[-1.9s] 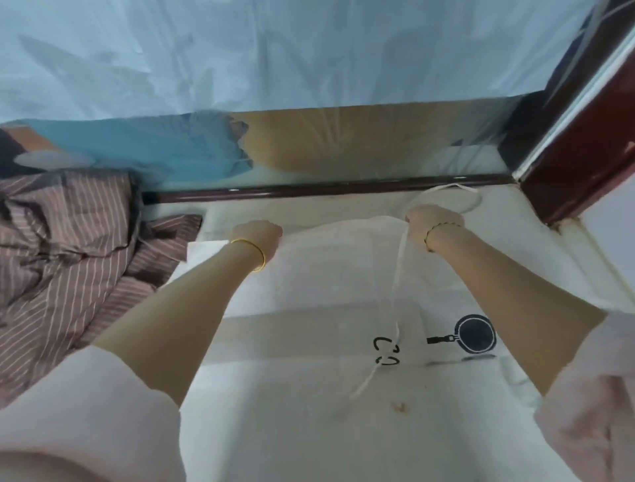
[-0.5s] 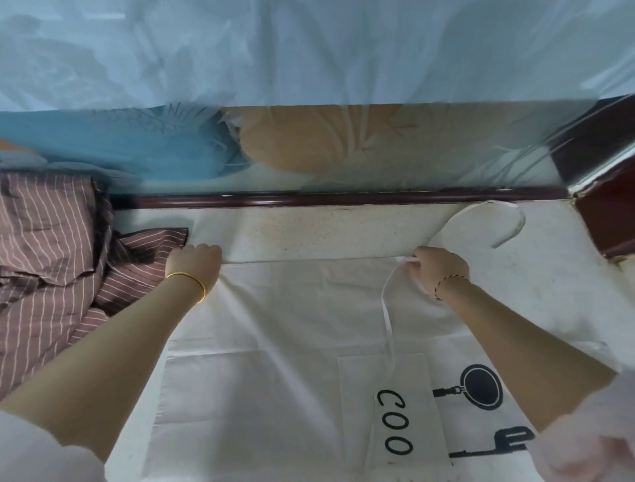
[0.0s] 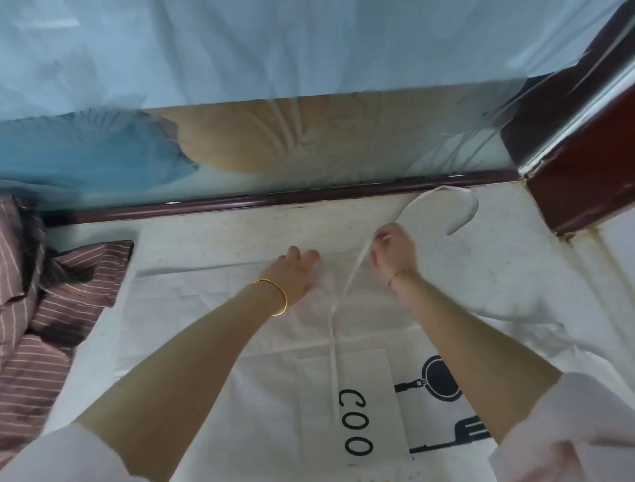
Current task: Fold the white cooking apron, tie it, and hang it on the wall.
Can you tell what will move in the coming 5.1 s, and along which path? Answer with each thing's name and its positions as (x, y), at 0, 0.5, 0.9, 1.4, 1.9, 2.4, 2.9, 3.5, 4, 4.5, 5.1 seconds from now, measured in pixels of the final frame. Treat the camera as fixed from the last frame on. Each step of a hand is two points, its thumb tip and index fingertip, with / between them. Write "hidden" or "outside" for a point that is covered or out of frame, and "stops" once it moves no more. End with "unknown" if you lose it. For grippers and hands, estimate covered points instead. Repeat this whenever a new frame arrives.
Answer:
white cooking apron with black utensil print: (313, 363) (327, 355) (351, 358) (360, 333) (369, 335) (384, 332) (388, 334) (389, 334) (387, 333) (388, 335) (383, 332)
left hand: (307, 280)/(313, 255) (369, 270)/(376, 252) (396, 268)/(404, 253) (503, 373)/(510, 328) (541, 417)/(555, 355) (575, 374)/(575, 337) (551, 397)/(549, 328) (569, 407)/(566, 324) (565, 413)/(564, 325) (557, 412)/(566, 324) (566, 424)/(569, 338)
right hand: (378, 235)/(373, 234) (461, 297)/(451, 279) (490, 339)/(491, 308) outside/(634, 357) (579, 401)/(607, 400) outside outside (589, 397)/(603, 405) (601, 401)/(587, 402) (618, 407)/(613, 393) (634, 400)/outside

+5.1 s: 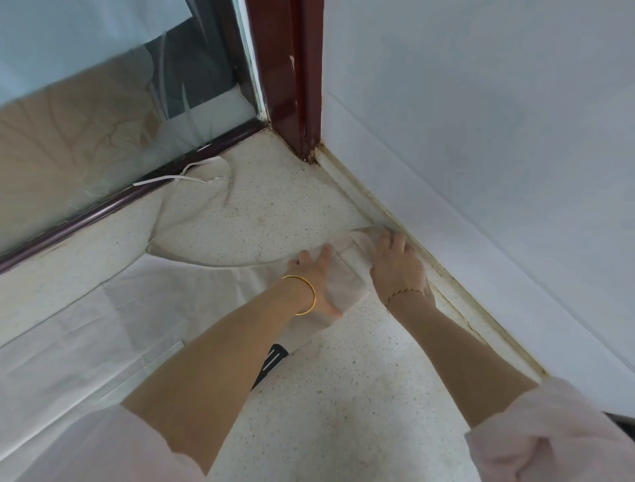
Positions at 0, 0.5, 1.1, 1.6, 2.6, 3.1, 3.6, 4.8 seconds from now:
white cooking apron with black utensil print: (149, 328) (154, 324) (112, 326) (117, 332) (149, 385) (151, 385) (139, 381) (124, 371)
left hand: (340, 312)/(328, 243) (333, 295)/(329, 243) (281, 242)/(286, 283) (251, 297)/(255, 297) (206, 313)/(209, 312) (195, 318)/(187, 322) (133, 328)/(126, 332) (1, 361)/(11, 341)
right hand: (382, 265)/(387, 234) (371, 231)/(369, 246) (289, 286)/(285, 294) (338, 268)/(331, 247) (330, 278)/(328, 247) (301, 260)/(308, 254) (291, 272)/(296, 251) (143, 253)/(144, 260)

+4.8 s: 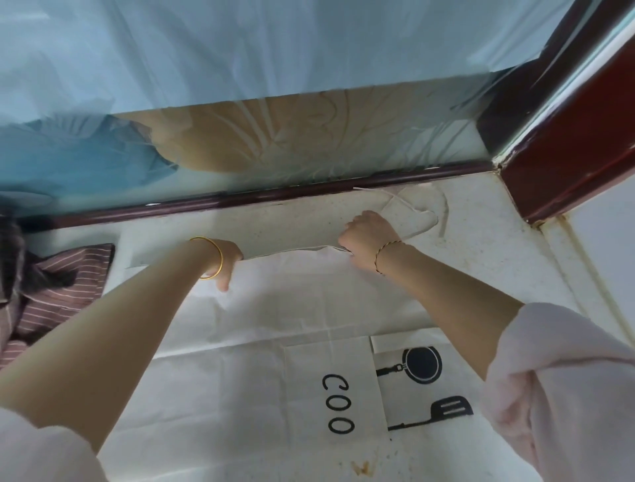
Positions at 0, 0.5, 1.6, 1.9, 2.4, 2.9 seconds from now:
white cooking apron with black utensil print: (308, 343) (305, 320) (309, 319) (310, 317) (319, 319) (342, 326)
left hand: (226, 284)/(229, 268) (196, 271)/(208, 260) (345, 347)/(372, 322) (347, 357)/(379, 317) (370, 359)/(395, 308) (328, 298)/(328, 273)
right hand: (359, 245)/(354, 251) (395, 266)/(394, 277) (447, 423)/(438, 375) outside (477, 380)/(479, 389) (451, 344)/(451, 347)

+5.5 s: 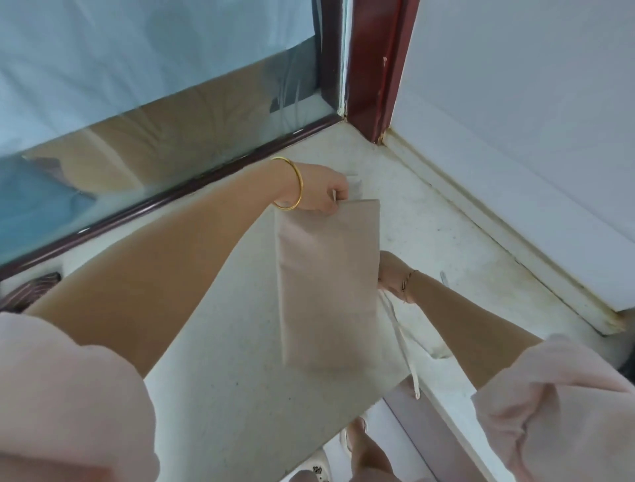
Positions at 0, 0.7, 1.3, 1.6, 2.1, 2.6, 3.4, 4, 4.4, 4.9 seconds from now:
white cooking apron with black utensil print: (327, 278) (333, 256) (333, 249) (331, 250) (334, 251) (333, 237) (331, 238) (329, 232) (320, 260) (309, 244)
left hand: (334, 205)/(339, 204) (334, 179)/(336, 180) (327, 180)/(332, 175) (334, 205)/(332, 196) (343, 206)/(344, 188) (335, 263)/(336, 248) (332, 299)/(334, 293) (317, 283)/(319, 288) (312, 276)/(325, 272) (287, 207)/(282, 208)
right hand: (362, 273)/(353, 270) (358, 231)/(366, 235) (362, 223)/(366, 232) (356, 218)/(360, 224) (361, 222)/(371, 223) (350, 271)/(349, 252) (365, 265)/(355, 258) (372, 262)/(355, 256) (371, 277)/(360, 271) (346, 248)/(349, 257)

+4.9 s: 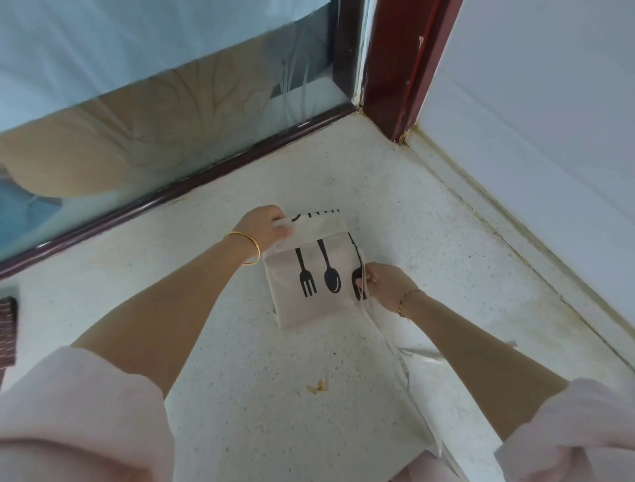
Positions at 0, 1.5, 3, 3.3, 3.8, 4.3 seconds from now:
white cooking apron with black utensil print: (316, 270) (320, 271) (303, 277) (303, 285) (293, 285) (297, 286)
left hand: (290, 226)/(284, 226) (297, 249)/(286, 239) (275, 331)/(289, 313) (288, 303)/(286, 297) (265, 273)/(263, 277) (265, 266)/(252, 254)
right hand: (360, 277)/(363, 287) (424, 216)/(414, 189) (361, 323)/(344, 305) (341, 297)/(342, 290) (319, 259)/(332, 255) (323, 260)/(333, 250)

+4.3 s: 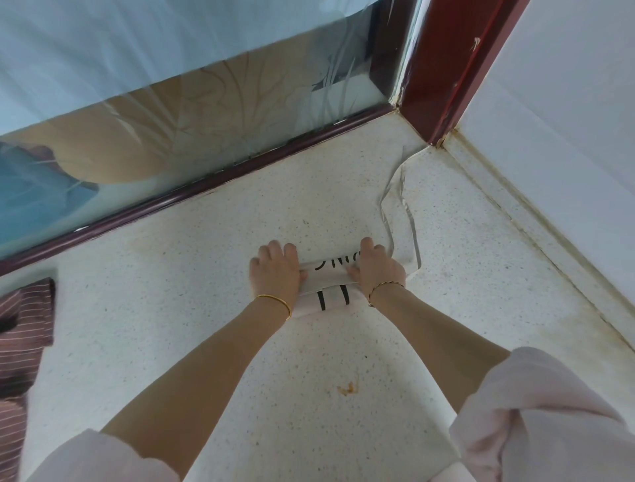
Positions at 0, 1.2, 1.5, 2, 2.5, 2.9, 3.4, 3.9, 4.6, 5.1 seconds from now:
white cooking apron with black utensil print: (329, 285) (331, 281) (330, 300) (339, 298) (346, 299) (352, 313) (337, 310) (366, 293) (378, 290) (361, 268)
left hand: (299, 263)/(286, 250) (305, 295)/(305, 286) (299, 296)/(298, 300) (325, 282)/(315, 270) (334, 299)/(328, 284) (350, 313)/(344, 302) (343, 299)/(335, 293) (369, 278)/(370, 271) (389, 278)/(395, 261) (369, 252)/(372, 236)
right hand: (356, 261)/(366, 252) (351, 277)/(351, 274) (355, 291)/(358, 284) (355, 287)/(363, 281) (407, 257)/(396, 253) (424, 276)/(413, 269) (386, 255)/(412, 279) (384, 274)/(385, 289) (399, 264)/(398, 250) (378, 257)/(374, 276)

